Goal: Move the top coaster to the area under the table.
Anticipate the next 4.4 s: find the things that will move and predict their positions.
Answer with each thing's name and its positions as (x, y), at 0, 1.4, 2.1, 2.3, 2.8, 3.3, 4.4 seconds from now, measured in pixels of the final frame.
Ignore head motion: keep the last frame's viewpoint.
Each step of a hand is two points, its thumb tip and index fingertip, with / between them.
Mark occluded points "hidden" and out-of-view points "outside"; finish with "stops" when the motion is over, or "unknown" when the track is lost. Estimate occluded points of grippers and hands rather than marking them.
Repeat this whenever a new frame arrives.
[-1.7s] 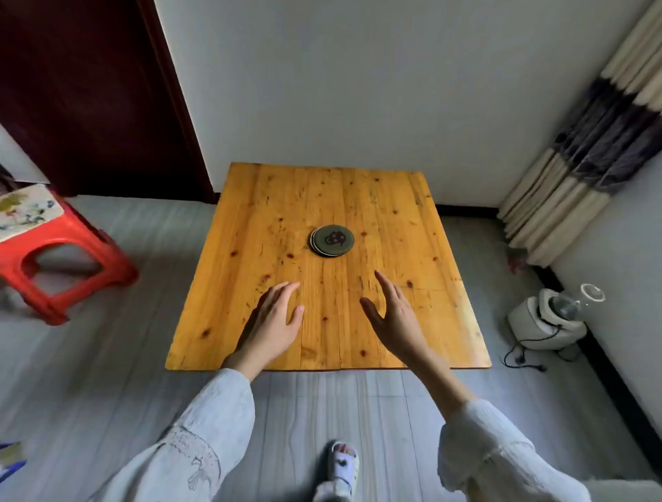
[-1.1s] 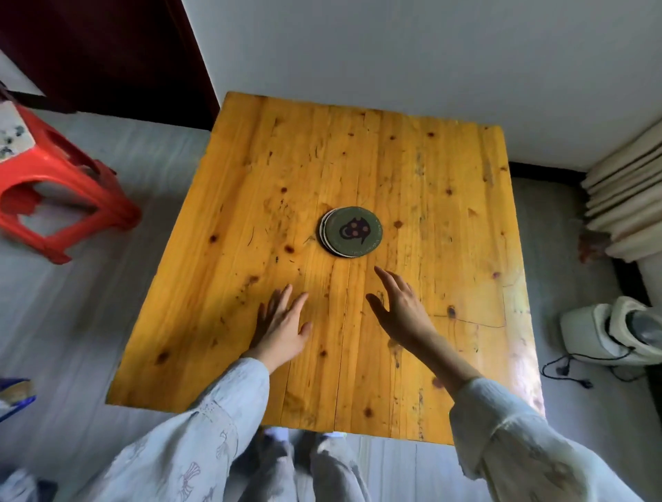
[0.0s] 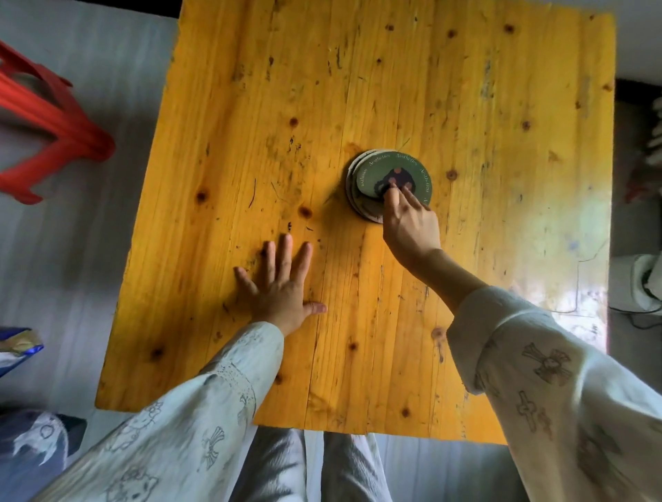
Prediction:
green coaster with teapot print: (393, 177) (369, 334) (362, 359) (363, 369) (365, 382) (365, 386) (360, 383)
left hand: (328, 304)/(306, 241) (334, 358)/(335, 321) (335, 395)/(327, 363) (328, 388)/(323, 354) (331, 390)/(336, 356) (331, 399)/(338, 362) (326, 318)/(321, 280)
right hand: (391, 210)/(392, 187) (390, 337)/(388, 295) (400, 344)/(388, 312) (405, 367)/(394, 340) (418, 393)/(404, 371) (416, 398)/(404, 379) (428, 294)/(423, 282)

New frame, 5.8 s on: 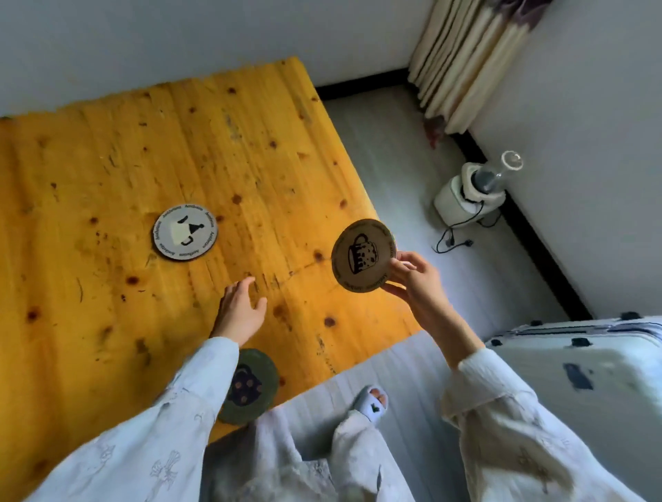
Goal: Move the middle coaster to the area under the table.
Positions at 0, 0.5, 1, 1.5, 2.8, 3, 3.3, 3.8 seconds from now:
beige coaster with spotted mug print: (363, 256) (564, 294) (562, 189) (488, 136) (329, 169) (328, 174) (331, 177) (334, 176)
left hand: (264, 295)/(253, 275) (474, 305)/(461, 287) (486, 209)/(475, 204) (472, 156)/(452, 155) (329, 188)/(314, 194) (330, 192)/(318, 195) (338, 199)/(320, 201) (341, 195)/(318, 201)
right hand: (388, 259)/(390, 262) (583, 301)/(590, 302) (577, 194)/(590, 191) (506, 134)/(519, 127) (323, 144)/(324, 149) (322, 150)/(325, 157) (328, 149)/(331, 159) (330, 146)/(326, 160)

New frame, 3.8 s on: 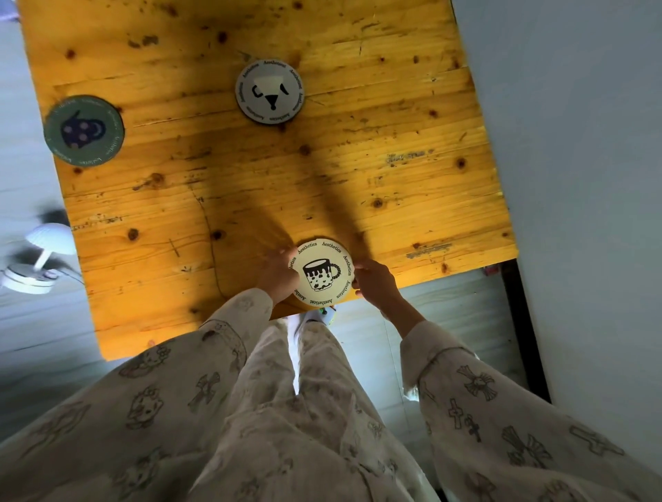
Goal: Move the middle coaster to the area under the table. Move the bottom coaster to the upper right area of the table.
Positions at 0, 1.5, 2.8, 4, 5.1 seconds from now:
light gray coaster with kettle print: (270, 92) (269, 93) (285, 85) (414, 97) (442, 75)
left hand: (291, 277)/(297, 249) (259, 180)/(220, 114) (257, 180)/(222, 114) (421, 128)/(414, 89) (446, 105)/(444, 66)
right hand: (360, 273)/(349, 269) (277, 90)/(308, 96) (311, 87)/(313, 87) (438, 157)/(448, 135) (436, 155)/(447, 133)

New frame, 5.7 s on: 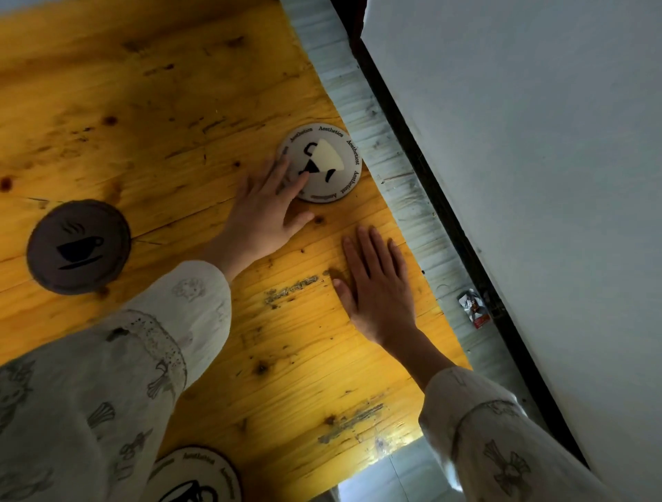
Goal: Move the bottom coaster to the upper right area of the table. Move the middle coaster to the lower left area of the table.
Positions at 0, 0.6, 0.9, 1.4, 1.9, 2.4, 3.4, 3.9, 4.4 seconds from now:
dark brown coaster with coffee cup print: (79, 246) (79, 246) (79, 246) (68, 267) (0, 471) outside outside outside outside
left hand: (311, 211)/(304, 166) (75, 339)/(32, 295) (67, 365)/(4, 311) (66, 373)/outside outside outside outside outside outside
right hand: (335, 274)/(348, 236) (167, 290)/(183, 262) (71, 256)/(128, 218) (88, 270)/(107, 254) (17, 476)/(17, 446) outside outside outside outside

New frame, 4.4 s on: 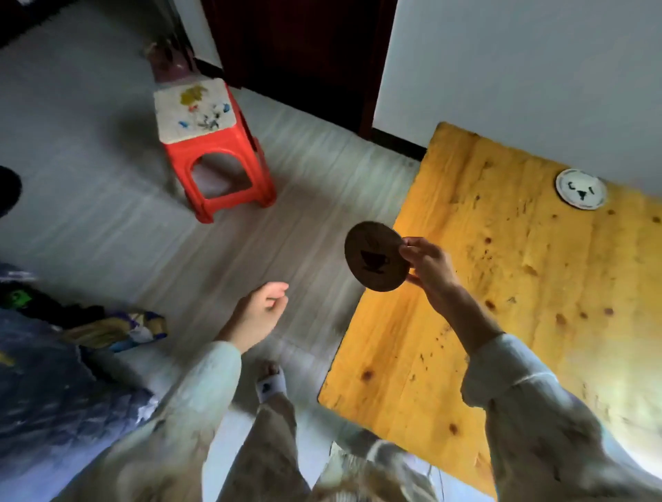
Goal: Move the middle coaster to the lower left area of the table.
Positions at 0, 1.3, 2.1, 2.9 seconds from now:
dark brown coaster with coffee cup print: (376, 257) (431, 234) (418, 240) (416, 240)
left hand: (283, 301)/(286, 290) (392, 226)/(404, 217) (390, 231)/(417, 214) (391, 224)/(416, 214)
right hand: (401, 250)/(396, 245) (429, 256)/(438, 249) (446, 245)/(445, 246) (445, 252)/(443, 249)

